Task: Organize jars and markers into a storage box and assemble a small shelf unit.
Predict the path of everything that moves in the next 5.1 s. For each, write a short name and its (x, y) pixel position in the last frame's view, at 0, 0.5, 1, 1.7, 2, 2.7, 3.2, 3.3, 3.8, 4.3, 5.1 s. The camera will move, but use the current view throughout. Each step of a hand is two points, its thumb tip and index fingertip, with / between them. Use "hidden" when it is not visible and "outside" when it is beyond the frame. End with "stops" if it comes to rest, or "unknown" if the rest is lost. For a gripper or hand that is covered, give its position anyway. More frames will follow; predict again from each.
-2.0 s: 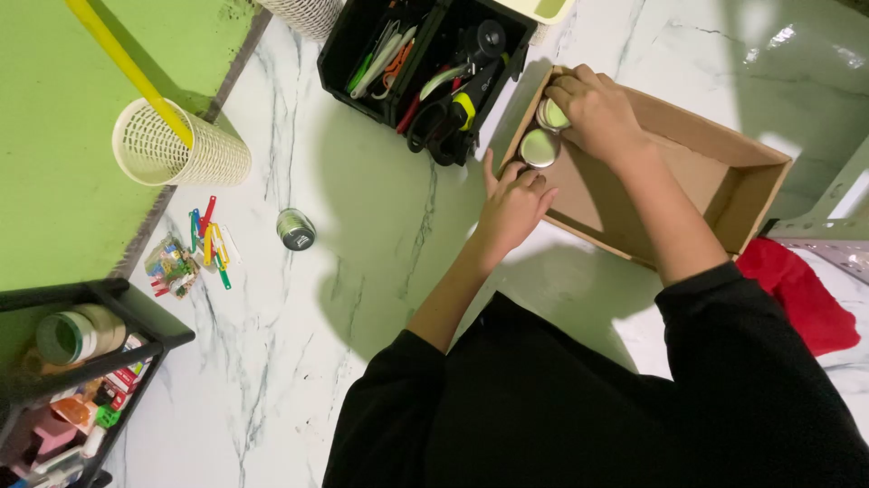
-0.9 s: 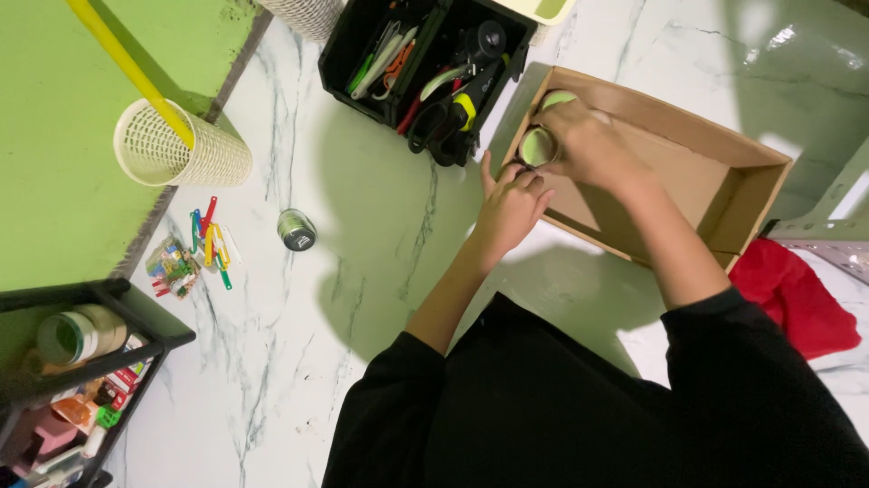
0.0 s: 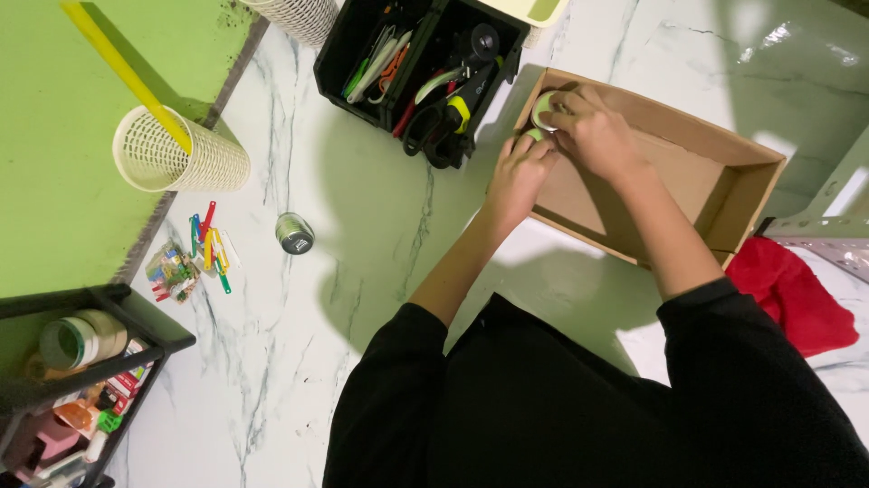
stack of shiny metal lids: (534, 137) (533, 135) (531, 137) (520, 150) stops
stack of metal pin-back discs: (293, 233) (293, 233) (293, 233) (293, 233) (295, 246) (357, 256) (404, 256) (408, 257) (420, 266) (430, 259) (443, 231)
left hand: (542, 165)/(554, 152) (545, 168)/(553, 162) (548, 176)/(554, 172) (313, 257)/(257, 245) (299, 269)/(261, 258) (356, 267)/(344, 247) (411, 275)/(387, 243) (416, 278)/(395, 244) (422, 278)/(407, 254) (429, 278)/(391, 240) (439, 248)/(417, 217)
right hand: (558, 133)/(544, 120) (591, 140)/(596, 117) (581, 147)/(592, 122) (355, 270)/(333, 245) (301, 262)/(273, 223) (355, 274)/(348, 250) (409, 282)/(398, 242) (412, 282)/(400, 243) (425, 281)/(405, 236) (437, 271)/(427, 226) (448, 257)/(442, 212)

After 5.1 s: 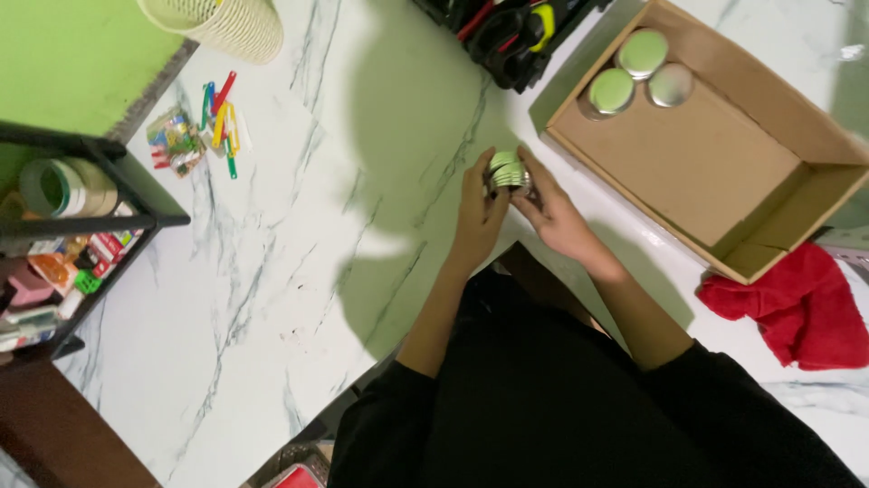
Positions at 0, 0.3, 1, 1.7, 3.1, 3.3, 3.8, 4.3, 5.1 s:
stack of metal pin-back discs: (508, 172) (571, 154) (713, 143) (712, 145) (611, 164) (615, 165) (606, 158) (595, 151) (594, 146)
left hand: (504, 190)/(490, 150) (566, 182)/(550, 129) (672, 129)/(691, 114) (693, 117)/(707, 123) (587, 145)/(592, 106) (586, 147)/(592, 109) (577, 144)/(586, 110) (568, 147)/(585, 115) (583, 143)/(589, 120)
right hand: (512, 201)/(520, 150) (574, 185)/(598, 136) (700, 183)/(763, 114) (724, 149)/(729, 116) (620, 161)/(587, 142) (632, 161)/(595, 141) (628, 165)/(616, 160) (606, 164)/(602, 151) (607, 154)/(590, 129)

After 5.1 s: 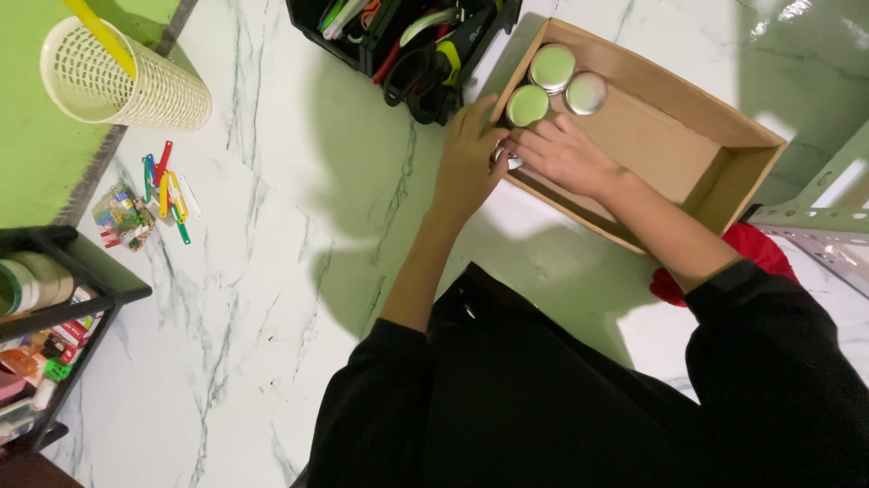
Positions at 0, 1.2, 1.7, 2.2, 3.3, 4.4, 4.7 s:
left hand: (504, 155)/(503, 134) (498, 139)/(500, 128) (529, 167)/(500, 121) (514, 158)/(509, 135) (520, 165)/(509, 128) (512, 148)/(502, 95) (515, 148)/(504, 93)
right hand: (529, 161)/(509, 141) (531, 156)/(528, 147) (536, 157)/(533, 150) (545, 154)/(534, 148) (529, 170)/(519, 148) (553, 149)/(546, 123) (544, 148)/(533, 117)

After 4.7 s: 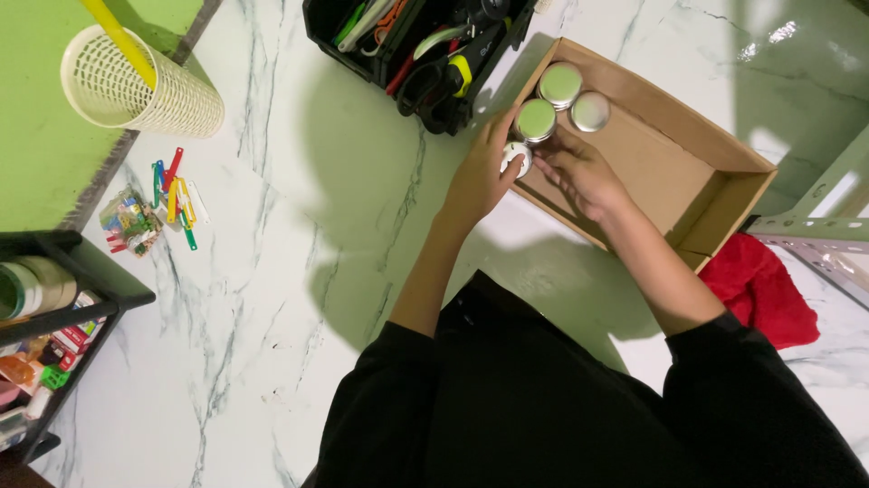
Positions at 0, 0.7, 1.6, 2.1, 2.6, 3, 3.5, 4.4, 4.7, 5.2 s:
short stack of silver lids: (589, 111) (592, 108) (598, 104) (601, 101) (568, 84) (563, 79) (580, 69) stops
stack of metal pin-back discs: (516, 160) (517, 157) (521, 158) (524, 159) (511, 156) (510, 154) (522, 165) (534, 140) stops
clear bag of colorful clips: (130, 222) (130, 222) (130, 222) (130, 222) (130, 222) (130, 222) (130, 222) (130, 222) (130, 222) (120, 242)
left hand: (522, 158)/(514, 104) (523, 165)/(515, 112) (520, 178)/(515, 131) (525, 181)/(529, 149) (562, 178)/(569, 165) (560, 168)/(567, 157) (518, 174)/(526, 162) (332, 329)/(321, 314) (274, 348)/(255, 337) (128, 253)/(61, 259)
right hand: (549, 158)/(539, 128) (599, 134)/(613, 108) (591, 129)/(599, 103) (618, 112)/(616, 99) (585, 112)/(575, 100) (576, 113)/(571, 100) (565, 133)/(566, 121) (360, 332)/(329, 310) (303, 340)/(264, 326) (147, 259)/(104, 220)

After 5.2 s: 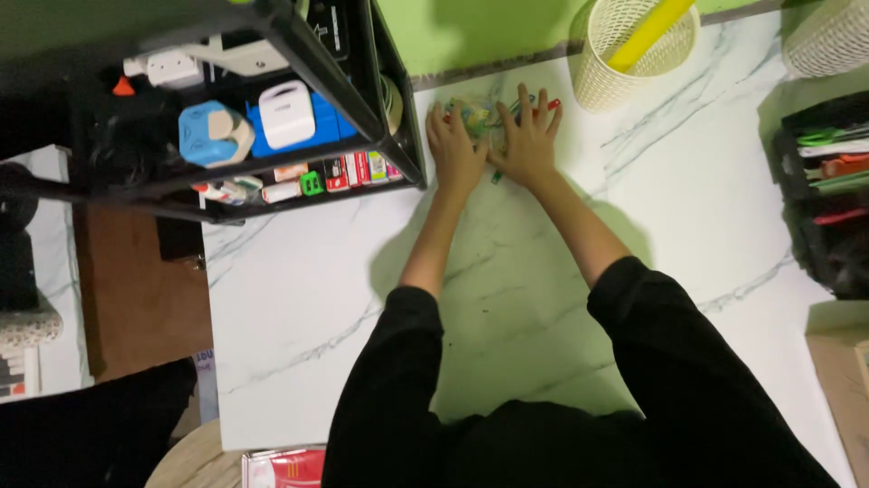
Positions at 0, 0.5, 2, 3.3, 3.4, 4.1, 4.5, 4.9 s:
clear bag of colorful clips: (470, 119) (501, 181) (581, 301) (684, 339) stops
bunch of colorful plastic sticks: (527, 125) (559, 185) (656, 323) (848, 435) stops
left hand: (486, 137)/(457, 101) (517, 201)/(502, 164) (583, 344)/(575, 292) outside outside outside outside outside
right hand: (487, 151)/(502, 103) (521, 217)/(530, 184) (604, 326)/(631, 304) outside outside outside outside outside

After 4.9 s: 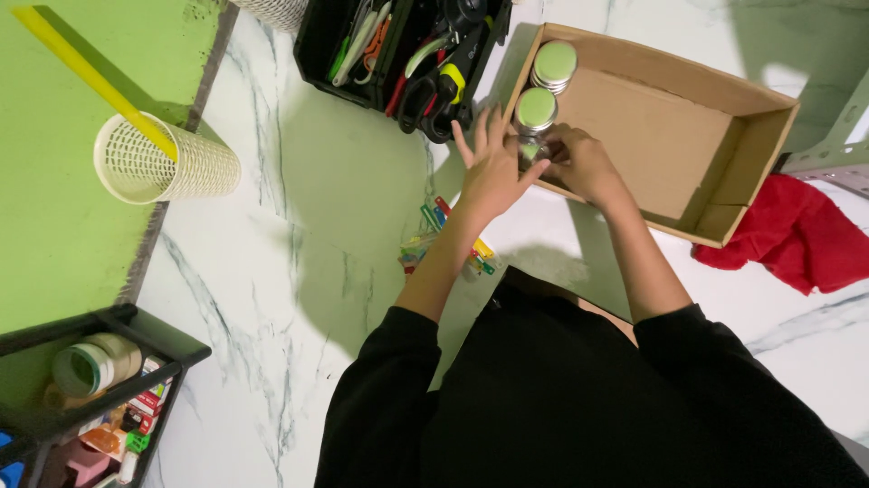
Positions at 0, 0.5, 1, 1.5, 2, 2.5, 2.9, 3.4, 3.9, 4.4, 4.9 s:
left hand: (545, 164)/(509, 136) (535, 165)/(506, 128) (528, 163)/(508, 141) (534, 170)/(507, 146) (514, 159)/(507, 150) (516, 155)/(510, 151) (515, 151)/(510, 150) (520, 156)/(511, 146) (502, 140)/(504, 139) (526, 168)/(514, 140) (522, 165)/(508, 142)
right hand: (545, 170)/(545, 141) (535, 164)/(543, 143) (528, 161)/(534, 145) (531, 171)/(537, 148) (534, 178)/(536, 158) (537, 180)/(534, 154) (541, 180)/(539, 157) (536, 175)/(538, 159) (540, 167)/(542, 156) (531, 172)/(539, 154) (528, 165)/(543, 161)

